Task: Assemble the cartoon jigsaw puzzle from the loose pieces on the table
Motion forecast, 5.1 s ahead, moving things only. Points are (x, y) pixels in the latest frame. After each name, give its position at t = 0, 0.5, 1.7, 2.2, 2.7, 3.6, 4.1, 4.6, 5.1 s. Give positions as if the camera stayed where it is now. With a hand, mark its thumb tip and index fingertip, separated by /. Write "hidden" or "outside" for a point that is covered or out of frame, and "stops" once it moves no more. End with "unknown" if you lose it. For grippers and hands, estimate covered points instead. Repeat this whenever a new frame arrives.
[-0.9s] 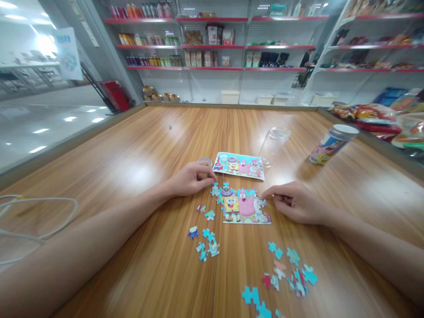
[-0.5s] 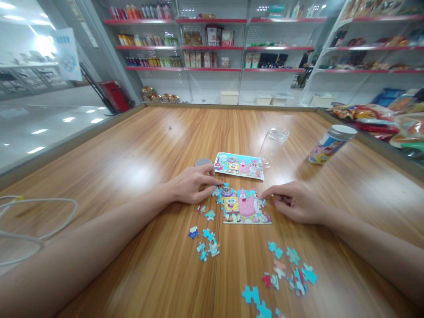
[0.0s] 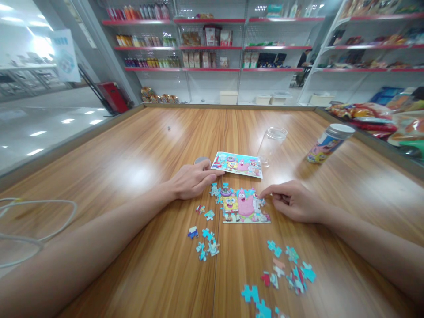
pale turquoise patterned puzzle piece: (213, 248) (213, 248) (213, 248) (213, 248) (213, 248) (238, 250) (251, 242) (249, 244) (246, 221)
left hand: (215, 177)/(223, 173) (209, 174)/(202, 182) (202, 180)/(188, 185) unknown

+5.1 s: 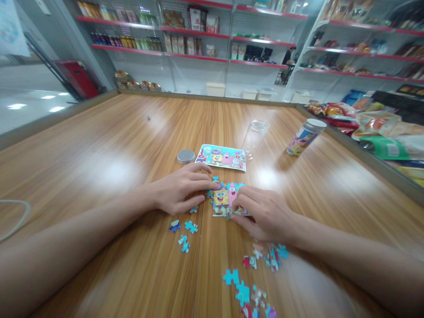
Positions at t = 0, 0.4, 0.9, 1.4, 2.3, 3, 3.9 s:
pale turquoise patterned puzzle piece: (230, 212) (226, 213) (225, 213) (202, 194) (183, 197) hidden hidden
turquoise puzzle piece with dark markings: (184, 243) (184, 243) (184, 243) (184, 243) (184, 243) (196, 234) (200, 219)
left hand: (201, 200)/(224, 188) (202, 202)/(225, 190) (225, 217)/(229, 204) (203, 199)/(199, 192) (189, 206)/(184, 196) (197, 223)/(206, 210) (196, 221)/(211, 213)
right hand: (236, 216)/(237, 212) (237, 213)/(231, 208) (235, 212)/(231, 209) (234, 214)/(231, 209) (236, 212)/(234, 211) (251, 207)/(229, 199) (248, 210)/(225, 203)

